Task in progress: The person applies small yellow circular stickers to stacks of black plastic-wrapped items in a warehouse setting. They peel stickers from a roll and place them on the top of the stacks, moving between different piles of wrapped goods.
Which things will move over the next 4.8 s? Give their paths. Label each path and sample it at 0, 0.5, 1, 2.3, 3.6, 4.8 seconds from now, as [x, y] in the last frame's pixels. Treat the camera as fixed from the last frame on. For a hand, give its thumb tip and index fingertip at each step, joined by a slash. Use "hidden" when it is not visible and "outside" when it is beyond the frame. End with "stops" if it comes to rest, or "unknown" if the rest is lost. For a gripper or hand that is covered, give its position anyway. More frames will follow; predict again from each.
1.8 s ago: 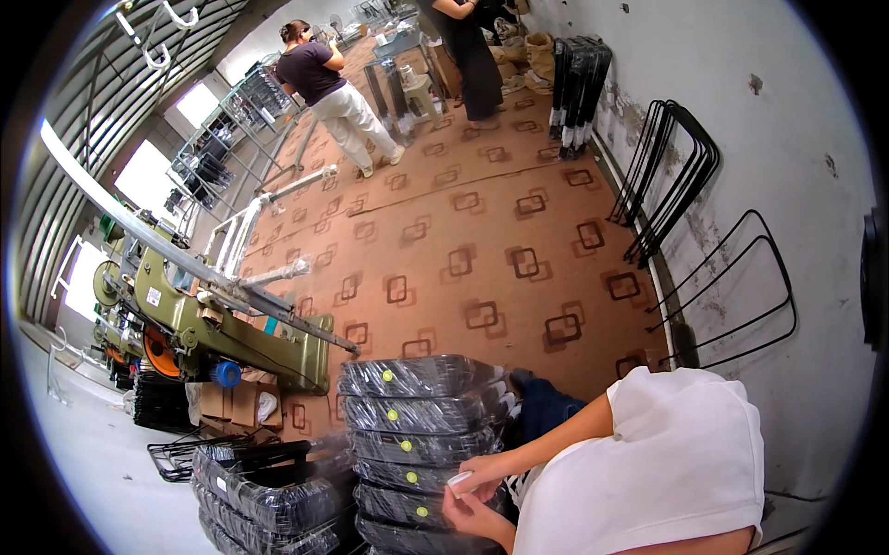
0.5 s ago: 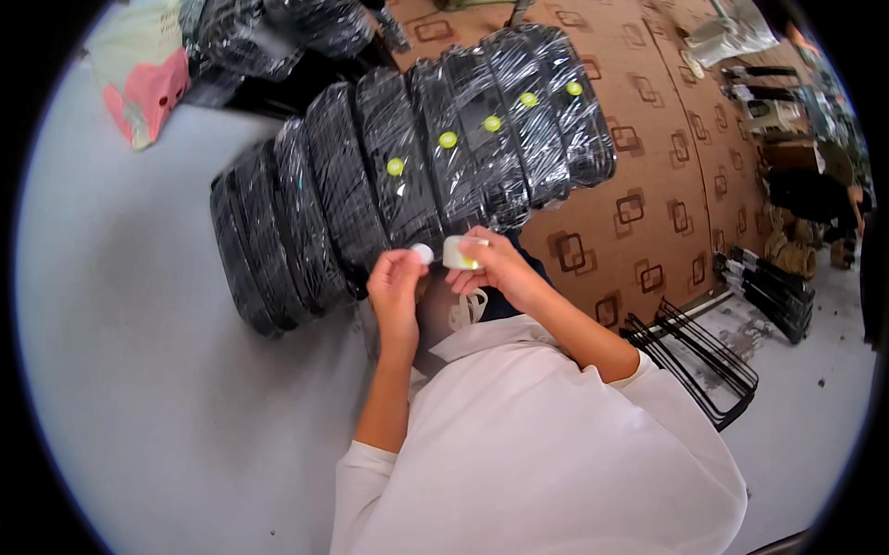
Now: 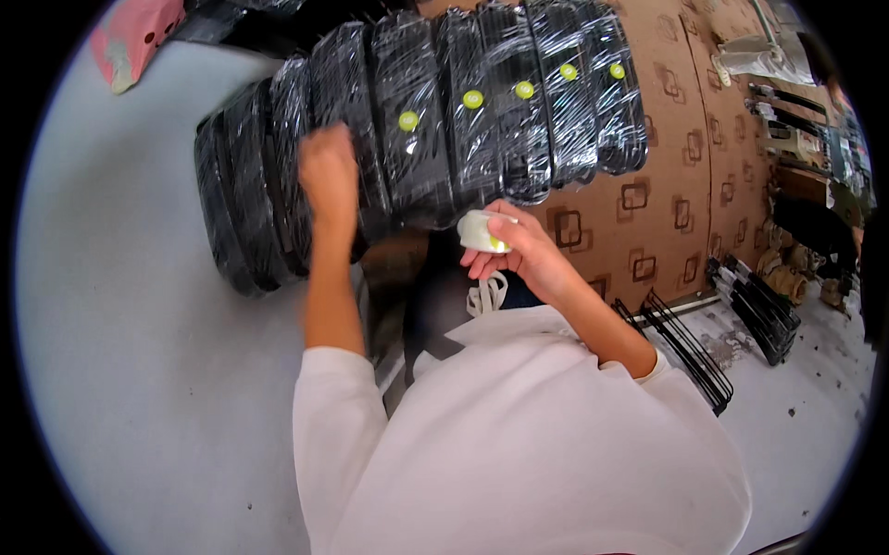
roll of yellow stickers with white backing strip: [485, 232] [505, 208] [496, 190] [681, 222] [647, 233] [411, 201]
yellow round sticker: [384, 177] [350, 137] stops
yellow round sticker: hidden hidden hidden hidden [608, 198] [268, 153]
left hand: [348, 139]/[339, 130] [489, 234]/[483, 191] [485, 189]/[484, 154] [696, 223]/[686, 210] [633, 216]/[625, 214] [267, 160]/[266, 158]
right hand: [493, 213]/[478, 230] [506, 196]/[494, 201] [521, 201]/[483, 197] [689, 218]/[652, 207] [663, 243]/[637, 224] [426, 190]/[409, 198]

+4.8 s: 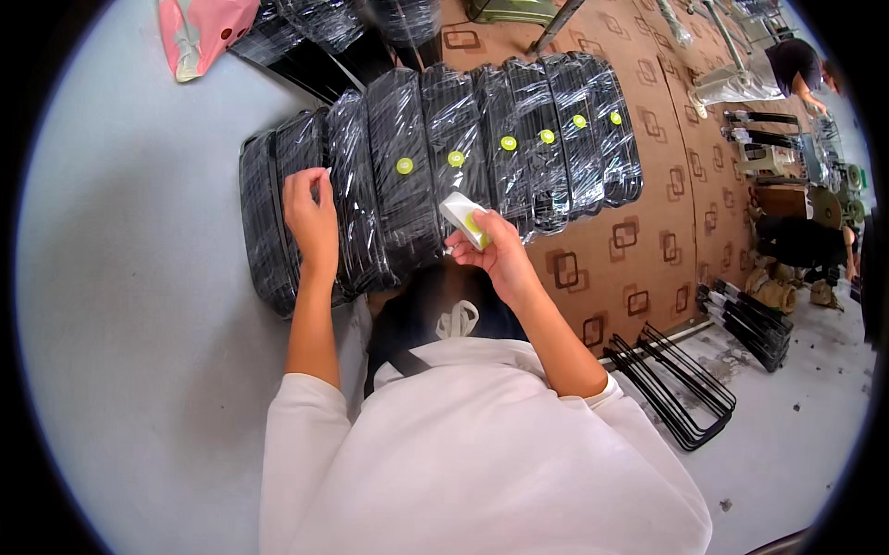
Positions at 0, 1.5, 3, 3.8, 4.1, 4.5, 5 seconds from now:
roll of yellow stickers with white backing strip: [465, 221] [392, 241] [503, 252] [575, 236] [610, 227] [647, 249] [635, 243]
yellow round sticker: [325, 173] [354, 201] stops
left hand: [329, 178]/[328, 177] [303, 208]/[302, 203] [489, 248]/[485, 237] [567, 220]/[563, 210] [611, 212]/[603, 210] [646, 206]/[634, 210] [633, 216]/[620, 220]
right hand: [481, 210]/[460, 220] [390, 236]/[387, 234] [505, 251]/[476, 247] [598, 236]/[551, 238] [630, 231]/[586, 228] [664, 246]/[628, 239] [653, 239]/[618, 236]

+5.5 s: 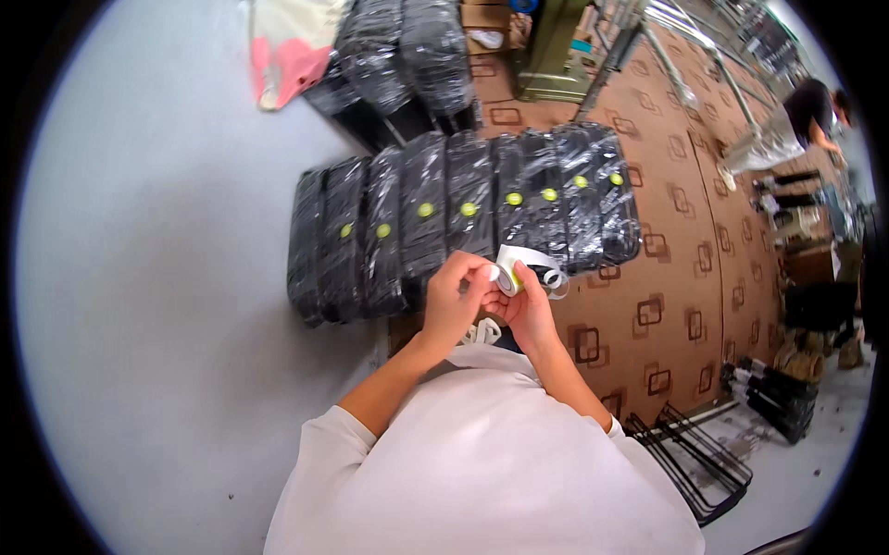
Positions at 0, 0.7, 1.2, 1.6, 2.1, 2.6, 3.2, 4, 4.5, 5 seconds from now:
roll of yellow stickers with white backing strip: [511, 273] [412, 277] [395, 291] [389, 274] [377, 228] [411, 217] [624, 285] [731, 375] [764, 335] [770, 267]
yellow round sticker: [492, 272] [365, 246] [305, 235] [305, 235] [305, 235] [305, 235] hidden hidden hidden hidden
left hand: [487, 270]/[488, 268] [297, 207]/[294, 209] [347, 265]/[333, 252] [320, 159]/[317, 145] [337, 184]/[324, 177] [328, 175]/[315, 167] [538, 222]/[535, 196] [725, 379]/[735, 371] [759, 337]/[765, 331] [769, 269]/[770, 262]
right hand: [520, 262]/[494, 275] [416, 265]/[410, 279] [402, 278]/[392, 291] [391, 259]/[383, 276] [382, 210]/[368, 230] [413, 201]/[403, 224] [639, 282]/[613, 280] [738, 379]/[732, 368] [771, 336]/[761, 331] [777, 264]/[765, 266]

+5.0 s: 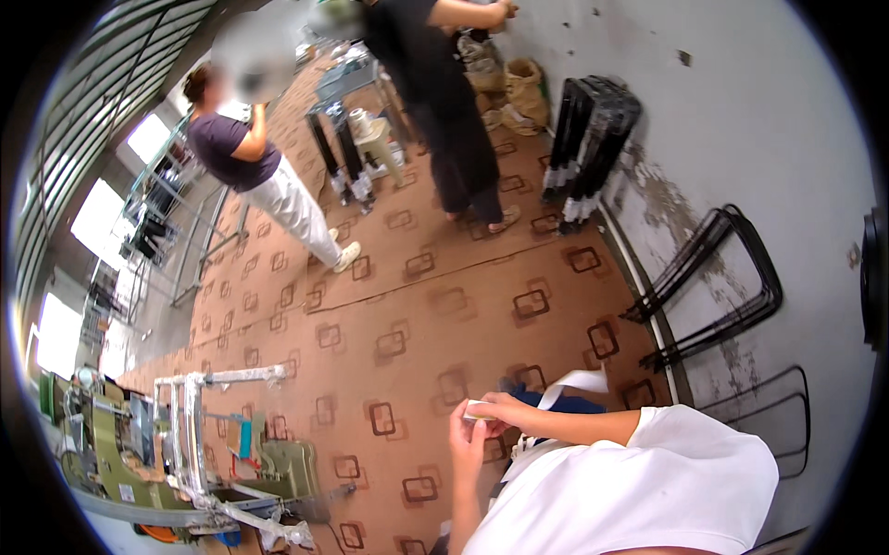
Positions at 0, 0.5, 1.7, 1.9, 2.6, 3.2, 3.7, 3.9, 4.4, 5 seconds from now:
roll of yellow stickers with white backing strip: [476, 409] [368, 379] [326, 243] [340, 215] [368, 169] [330, 171] [286, 194] [281, 198] [264, 163] [263, 163]
left hand: [482, 421]/[467, 401] [367, 384]/[356, 376] [319, 246]/[318, 241] [331, 218]/[330, 216] [357, 172]/[358, 171] [322, 170]/[326, 170] [285, 199]/[283, 197] [277, 205]/[276, 202] [252, 174]/[256, 168] [258, 166]/[257, 169]
right hand: [470, 406]/[477, 417] [358, 375]/[371, 386] [318, 241]/[326, 251] [331, 212]/[338, 222] [361, 161]/[365, 174] [328, 164]/[329, 176] [282, 188]/[284, 199] [276, 191]/[280, 201] [263, 160]/[263, 168] [261, 160]/[261, 168]

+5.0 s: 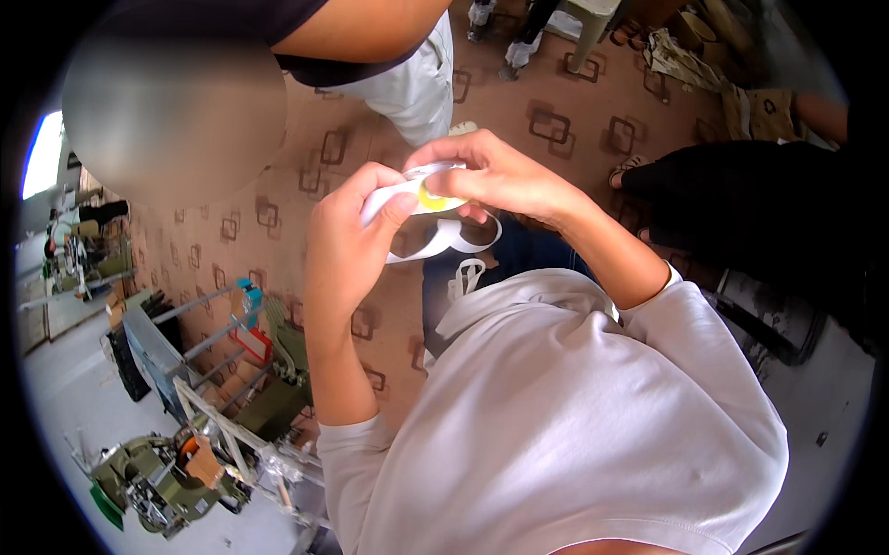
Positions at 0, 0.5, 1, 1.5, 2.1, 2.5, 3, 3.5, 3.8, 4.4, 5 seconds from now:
roll of yellow stickers with white backing strip: [435, 189] [361, 188] [360, 190] [503, 153] [466, 277] [656, 197] [581, 224] [506, 240] [486, 258] [469, 292] [470, 299]
left hand: [411, 200]/[398, 201] [333, 208]/[325, 206] [320, 201]/[317, 202] [358, 123]/[359, 130] outside [589, 121]/[608, 96] [525, 75]/[571, 86] [508, 77]/[514, 107] [504, 127]/[502, 149] [471, 216]/[499, 237] [469, 239]/[491, 241]
right hand: [430, 190]/[413, 184] [347, 205]/[355, 194] [338, 201]/[349, 190] [506, 112]/[471, 128] [446, 229]/[439, 232] [692, 175]/[663, 162] [590, 194]/[580, 195] [509, 201]/[502, 191] [497, 194]/[474, 179] [471, 226]/[467, 206] [488, 250]/[453, 229]

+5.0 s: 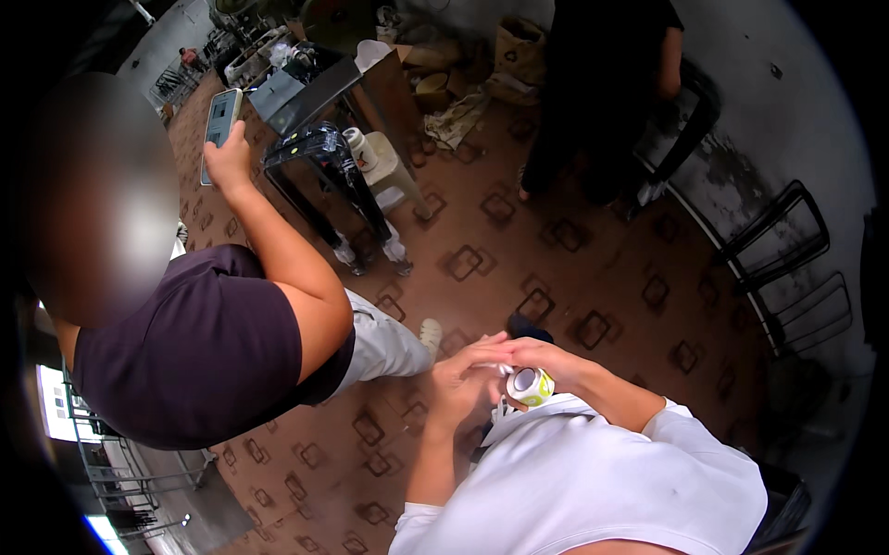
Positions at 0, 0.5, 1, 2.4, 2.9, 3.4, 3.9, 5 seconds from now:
roll of yellow stickers with white backing strip: [529, 386] [546, 258] [553, 220] [362, 553] [294, 539] [227, 509] [192, 465] [152, 326]
left hand: [494, 366]/[503, 353] [524, 252]/[525, 220] [527, 200]/[521, 193] outside/[334, 552] [269, 539]/[268, 531] [208, 492]/[209, 489] [175, 449]/[182, 440] [152, 306]/[156, 306]
right hand: [504, 357]/[481, 370] [518, 242]/[513, 258] [523, 187]/[525, 224] [342, 554]/outside [284, 537]/[292, 542] [212, 498]/[222, 503] [189, 447]/[194, 455] [151, 307]/[154, 315]

